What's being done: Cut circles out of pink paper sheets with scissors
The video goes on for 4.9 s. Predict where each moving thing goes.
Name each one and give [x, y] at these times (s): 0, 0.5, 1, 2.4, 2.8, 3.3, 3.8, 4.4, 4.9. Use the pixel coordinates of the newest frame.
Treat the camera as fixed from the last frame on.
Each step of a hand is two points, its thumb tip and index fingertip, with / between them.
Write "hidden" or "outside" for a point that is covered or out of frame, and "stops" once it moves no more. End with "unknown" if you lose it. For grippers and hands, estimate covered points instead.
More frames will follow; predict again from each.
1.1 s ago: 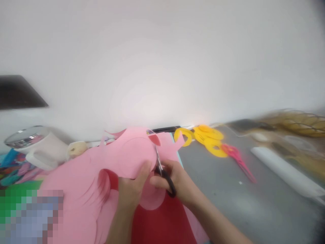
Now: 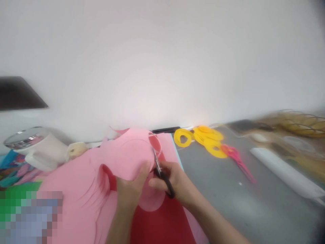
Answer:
pink paper sheet with traced circle: hidden [132, 154] [132, 153] [133, 154] [138, 154] stops

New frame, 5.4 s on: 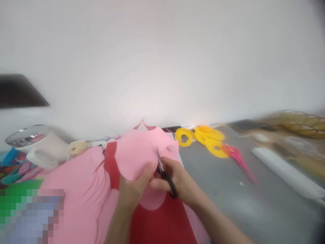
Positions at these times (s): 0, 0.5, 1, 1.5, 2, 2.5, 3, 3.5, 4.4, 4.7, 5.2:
left hand: [152, 164]/[145, 166] [151, 162]/[146, 164] [150, 160]/[145, 157] [149, 161]/[146, 159] [152, 162]/[146, 155] [149, 161]/[147, 159] [150, 161]/[144, 156] [151, 162]/[145, 158] [150, 162]/[146, 160] [150, 162]/[146, 165] [151, 161]/[146, 163]

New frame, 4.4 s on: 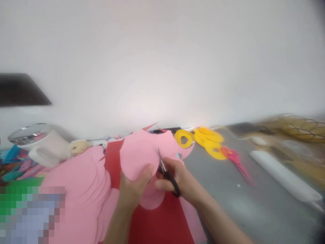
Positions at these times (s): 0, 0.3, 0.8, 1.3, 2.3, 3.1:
right hand: [149, 192]/[164, 177] [149, 193]/[163, 178] [147, 189]/[164, 177] [148, 187]/[164, 177] [148, 185]/[162, 176] [149, 191]/[167, 178]

